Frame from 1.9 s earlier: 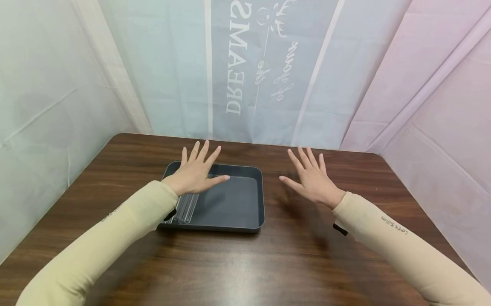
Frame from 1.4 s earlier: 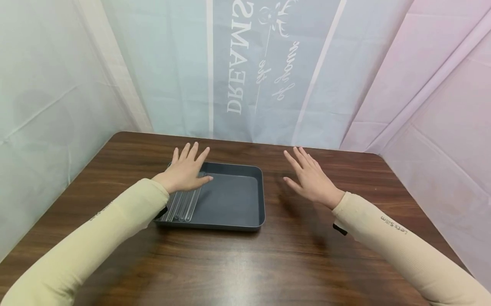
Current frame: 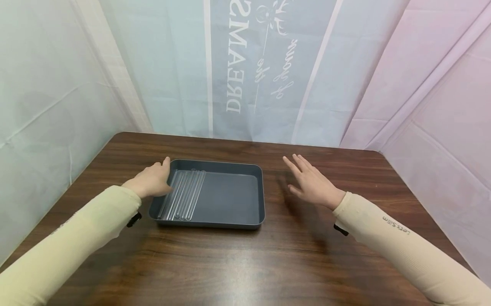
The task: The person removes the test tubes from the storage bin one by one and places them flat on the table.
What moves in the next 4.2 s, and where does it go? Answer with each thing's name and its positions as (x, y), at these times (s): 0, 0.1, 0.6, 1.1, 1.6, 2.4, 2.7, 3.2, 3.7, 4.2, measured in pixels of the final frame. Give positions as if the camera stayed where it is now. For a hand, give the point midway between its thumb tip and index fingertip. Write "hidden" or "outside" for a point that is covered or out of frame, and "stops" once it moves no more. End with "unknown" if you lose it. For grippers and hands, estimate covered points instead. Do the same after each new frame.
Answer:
clear test tube: (197, 196) (197, 196) (197, 196) (197, 196) (197, 196) (197, 196) (197, 196) (197, 196) (205, 194) (212, 192)
right hand: (292, 172) (291, 173) (282, 173) (264, 178) (241, 189) (211, 188) (206, 187) (205, 194) (203, 183) (209, 181)

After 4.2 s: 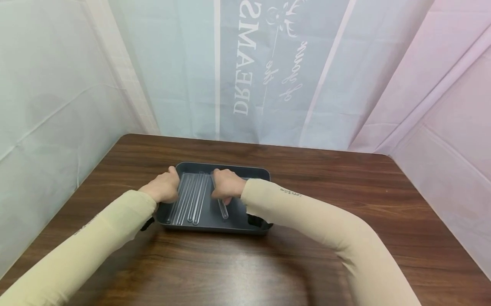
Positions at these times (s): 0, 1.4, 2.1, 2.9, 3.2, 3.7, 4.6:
clear test tube: (219, 195) (254, 175) (270, 174) (286, 181) (288, 186) stops
right hand: (217, 183) (252, 164) (271, 164) (288, 172) (291, 175) (293, 177) (293, 172)

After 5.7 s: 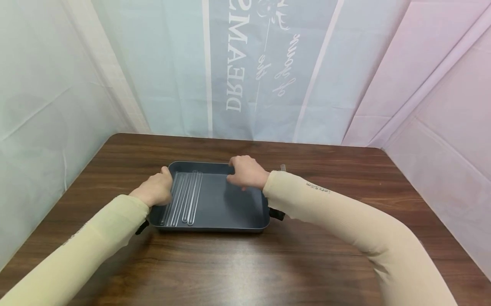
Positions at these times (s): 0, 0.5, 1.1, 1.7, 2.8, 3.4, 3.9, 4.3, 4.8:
clear test tube: (195, 198) (195, 198) (195, 198) (194, 198) (218, 191) (231, 183) (243, 177) (252, 175) (262, 171)
right hand: (230, 172) (214, 177) (200, 185) (196, 191) (213, 179) (227, 171) (240, 166) (249, 164) (261, 160)

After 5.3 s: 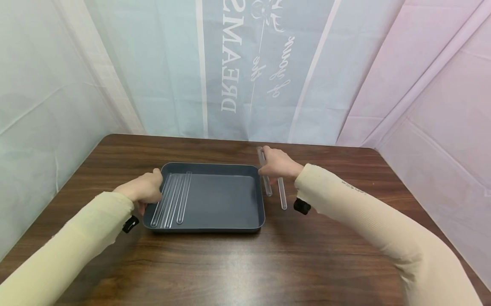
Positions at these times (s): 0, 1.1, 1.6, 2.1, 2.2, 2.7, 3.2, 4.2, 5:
clear test tube: (265, 172) (280, 180) (286, 183) (289, 186) stops
right hand: (263, 160) (280, 169) (287, 170) (290, 174) (291, 175) (292, 177) (293, 174) (281, 171) (264, 174)

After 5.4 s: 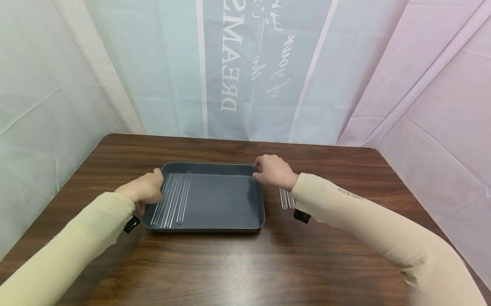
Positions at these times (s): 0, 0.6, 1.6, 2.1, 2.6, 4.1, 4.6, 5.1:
clear test tube: (185, 198) (185, 198) (185, 198) (185, 198) (185, 198) (186, 197) (199, 194) (201, 190)
right hand: (257, 171) (243, 176) (222, 181) (212, 182) (198, 186) (185, 189) (193, 184) (196, 182)

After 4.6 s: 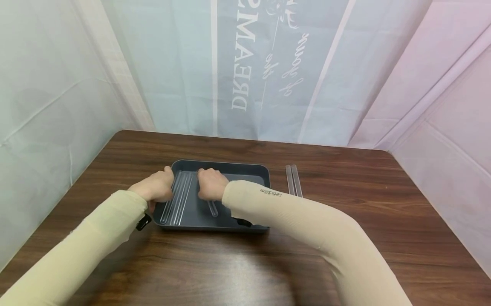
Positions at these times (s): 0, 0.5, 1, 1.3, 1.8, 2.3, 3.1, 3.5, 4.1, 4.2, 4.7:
clear test tube: (208, 193) (211, 189) (221, 184) (224, 185) (231, 182) (242, 178) (258, 177) (268, 176) (281, 178) (283, 179) (292, 181)
right hand: (202, 182) (206, 181) (217, 176) (219, 176) (226, 174) (238, 169) (256, 167) (266, 165) (280, 168) (283, 168) (294, 171)

